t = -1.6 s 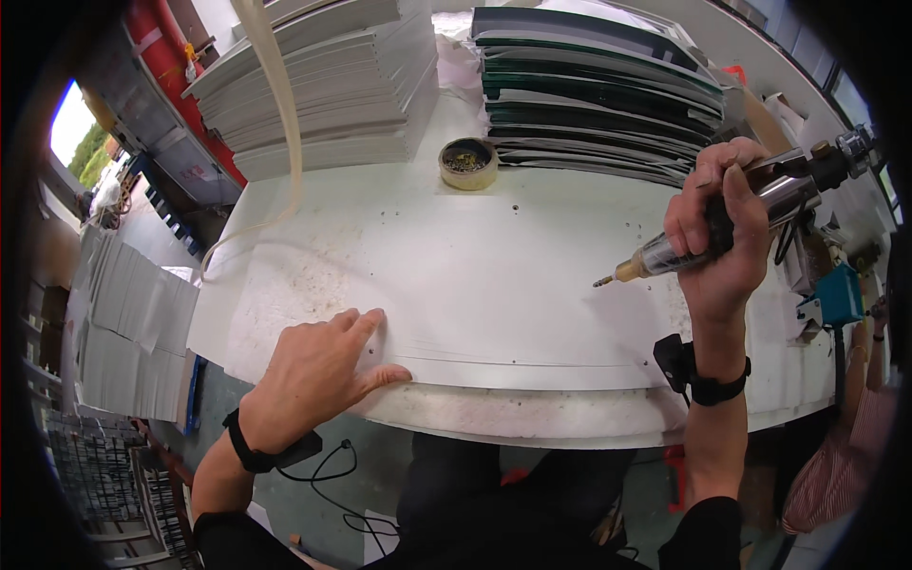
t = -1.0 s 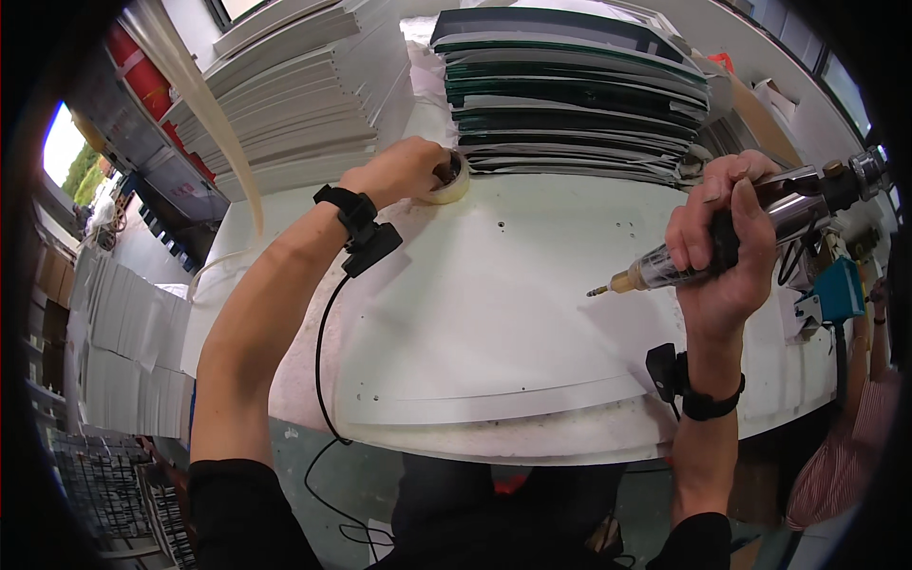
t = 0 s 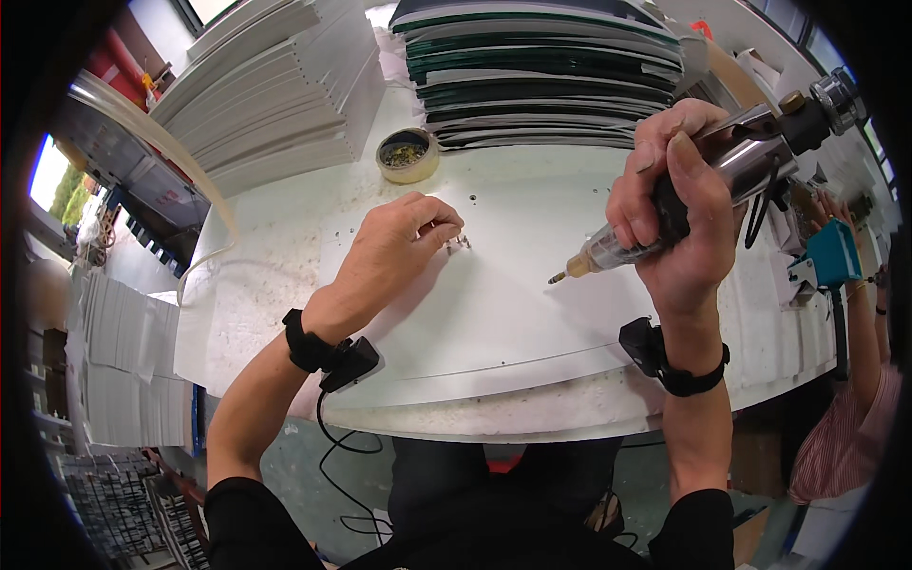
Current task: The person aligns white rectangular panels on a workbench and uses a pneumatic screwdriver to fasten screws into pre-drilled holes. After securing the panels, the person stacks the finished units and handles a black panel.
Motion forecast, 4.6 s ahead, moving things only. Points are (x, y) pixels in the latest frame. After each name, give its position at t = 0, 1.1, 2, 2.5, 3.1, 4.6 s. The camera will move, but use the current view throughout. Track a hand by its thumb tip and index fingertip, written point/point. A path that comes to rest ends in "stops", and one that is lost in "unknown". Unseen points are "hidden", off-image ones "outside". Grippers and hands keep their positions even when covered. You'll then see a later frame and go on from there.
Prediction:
pneumatic screwdriver: (705, 188) (647, 273) (598, 287) (578, 300) (581, 267) (636, 179)
small metal screw: hidden (497, 354) (525, 349) (499, 366) stops
left hand: (451, 236)/(454, 229) (466, 368)/(473, 341) (491, 371)/(501, 344) (487, 394)/(492, 359) (484, 389)/(490, 361) (463, 301)/(458, 283)
right hand: (688, 135)/(665, 129) (694, 184)/(654, 175) (496, 296)/(524, 244) (470, 314)/(513, 271) (481, 322)/(511, 268) (675, 79)/(638, 95)

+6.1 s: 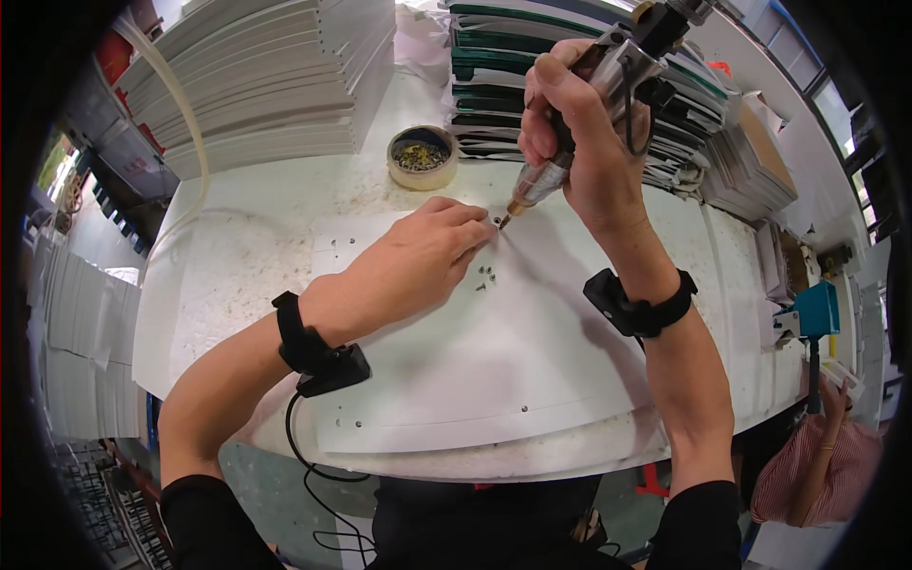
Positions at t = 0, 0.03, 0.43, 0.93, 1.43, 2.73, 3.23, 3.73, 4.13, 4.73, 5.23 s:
pneumatic screwdriver: (591, 111) (592, 111) (570, 98) (594, 96) (728, 222) (399, 466) (259, 472) (231, 414) (228, 421) (240, 400) (475, 447)
small metal screw: hidden hidden hidden hidden hidden (391, 370) (387, 363) (388, 366) (334, 413) hidden hidden
left hand: (470, 249)/(493, 231) (469, 250)/(492, 234) (466, 247)/(491, 239) (464, 259)/(488, 243) (457, 275)/(455, 269) (334, 413)/(332, 393) (336, 407)/(330, 390) (335, 417)/(332, 393) (325, 417)/(314, 385) (325, 426)/(324, 379) (414, 460)/(405, 417)
right hand: (542, 65)/(546, 89) (539, 64)/(544, 88) (508, 73)/(519, 90) (530, 53)/(532, 78) (757, 143)/(703, 149) (457, 401)/(334, 386) (175, 398)/(190, 379) (178, 404)/(201, 358) (182, 417)/(207, 375) (151, 310)/(180, 326) (425, 364)/(389, 351)

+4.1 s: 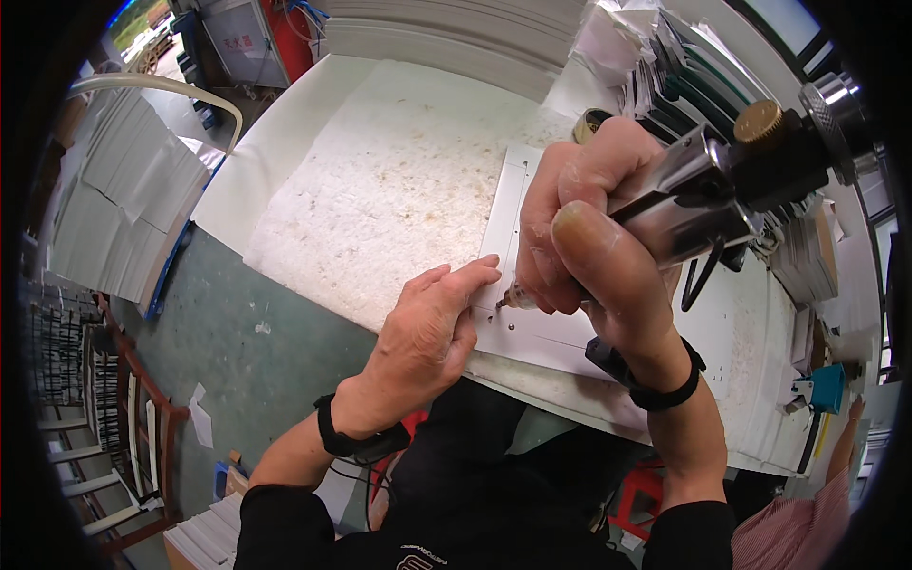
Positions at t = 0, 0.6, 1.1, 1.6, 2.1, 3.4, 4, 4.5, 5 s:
pneumatic screwdriver: (670, 207) (723, 194) (776, 277) (807, 335) (805, 348) (803, 322) (768, 251) (753, 243) (686, 132)
small metal screw: hidden hidden hidden hidden hidden hidden (516, 277) (516, 277) (514, 228)
left hand: (464, 313)/(493, 270) (497, 312)/(511, 267) (600, 357)/(584, 324) (645, 389)/(635, 372) (658, 373)/(657, 356) (595, 243)/(590, 234) (526, 288)/(516, 261) (519, 290)/(509, 261) (504, 239)/(513, 220)
right hand: (558, 186)/(562, 174) (736, 116)/(680, 126) (802, 216)/(765, 215) (836, 288)/(808, 282) (833, 303)/(816, 304) (839, 281)/(827, 275) (828, 190)/(801, 191) (826, 182)/(795, 183) (655, 52)/(635, 88)

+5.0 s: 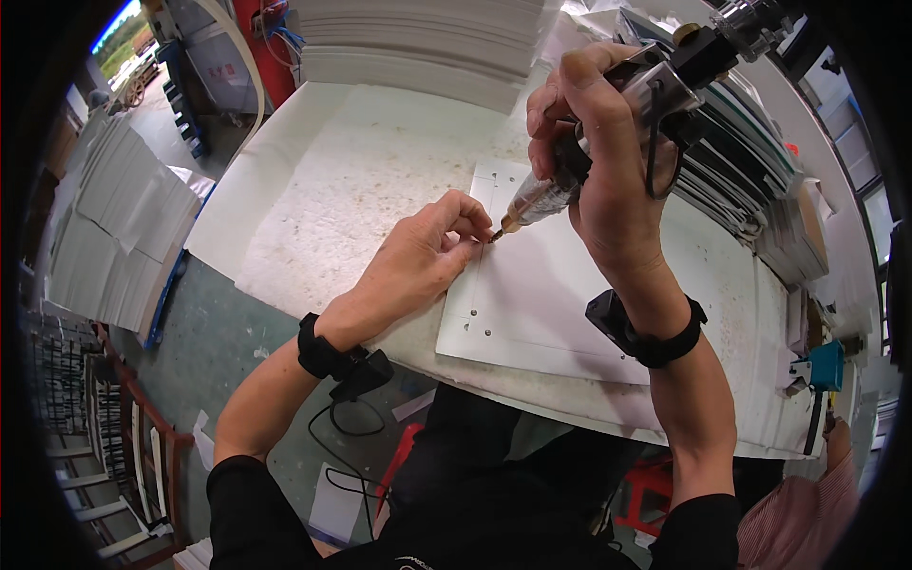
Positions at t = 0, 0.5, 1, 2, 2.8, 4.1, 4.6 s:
pneumatic screwdriver: (620, 125) (575, 112) (555, 114) (781, 236) (746, 227) (564, 71) (534, 74)
small metal screw: hidden hidden hidden (592, 238) (534, 268) (495, 183) (493, 177)
left hand: (475, 250)/(482, 231) (464, 252)/(478, 234) (457, 286)/(477, 272) (610, 239)/(612, 231) (537, 260)/(537, 247) (477, 190)/(489, 190) (463, 185)/(482, 167)
right hand: (577, 53)/(567, 91) (515, 53)/(517, 87) (488, 84)/(496, 107) (782, 177)/(759, 173) (814, 174)/(788, 153) (524, 14)/(520, 25) (496, 20)/(501, 56)

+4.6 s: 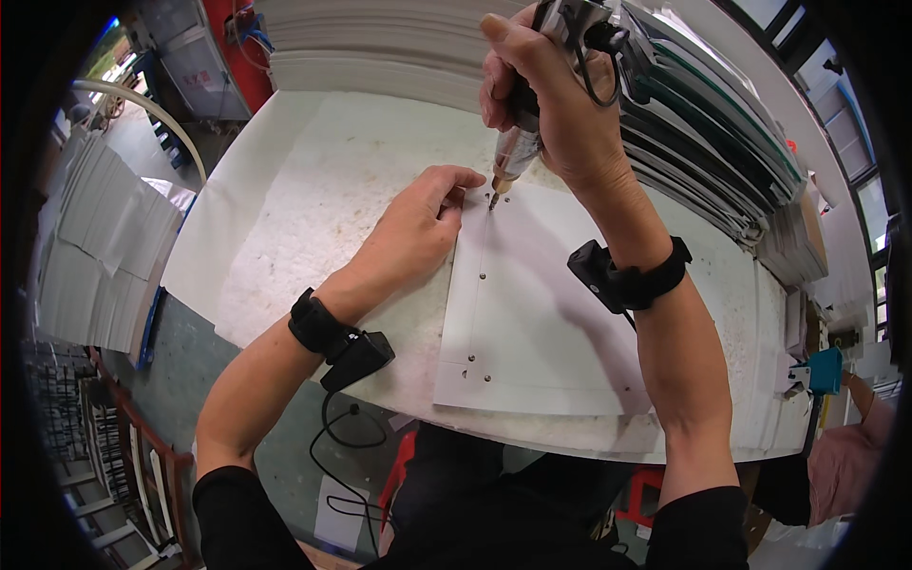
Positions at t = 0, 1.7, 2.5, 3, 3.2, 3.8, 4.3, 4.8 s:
pneumatic screwdriver: (542, 85) (335, 225) stops
white framed mirror panel: (570, 296) (570, 296) (570, 296) (591, 286) (593, 324) (602, 429) (619, 474) (646, 528)
left hand: (455, 207)/(474, 185) (609, 277)/(619, 251) (572, 122)/(568, 107) (480, 301)/(459, 236) (467, 344)/(456, 277) (505, 426)/(500, 380) (560, 463)/(561, 437) (672, 482)/(674, 453)
right hand: (498, 18)/(502, 64) (739, 275)/(742, 248) (724, 385)/(729, 376) (701, 384)/(716, 362) (684, 438)/(710, 414) (671, 505)/(675, 481) (667, 543)/(672, 520) outside

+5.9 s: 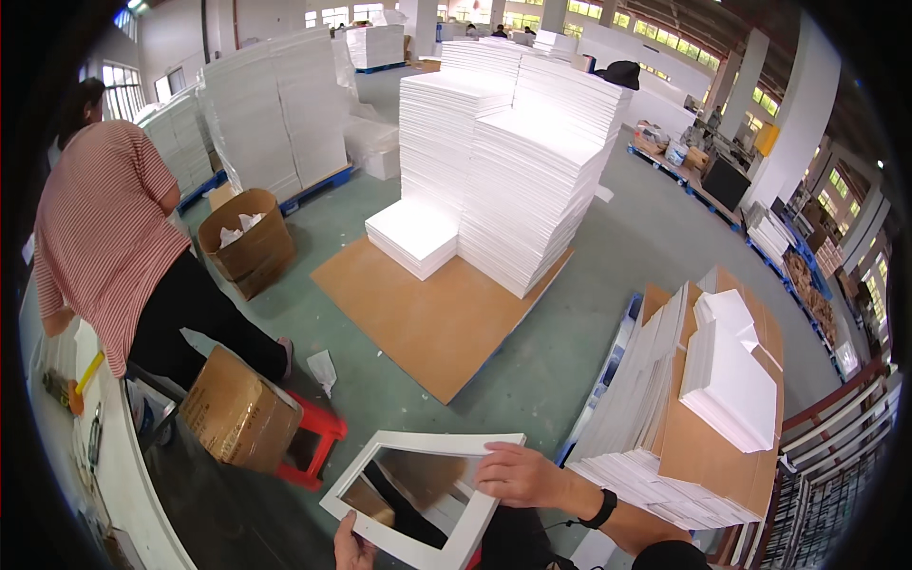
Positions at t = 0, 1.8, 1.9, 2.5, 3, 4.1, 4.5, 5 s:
white framed mirror panel: (420, 493) (538, 135) (538, 136) (540, 140) (526, 147) (535, 160) (515, 149) (594, 124)
left hand: (350, 511)/(357, 508) (504, 136)/(501, 145) (504, 136)/(501, 145) (498, 144)/(493, 157) (488, 143)/(478, 134) (512, 132)/(501, 124) (502, 122)/(497, 122) (688, 253)/(682, 254)
right hand: (492, 489)/(482, 487) (588, 160)/(582, 170) (588, 161)/(581, 170) (582, 164)/(586, 183) (561, 169)/(575, 179) (632, 269)/(627, 281) (629, 256)/(625, 265) (723, 329)/(734, 343)

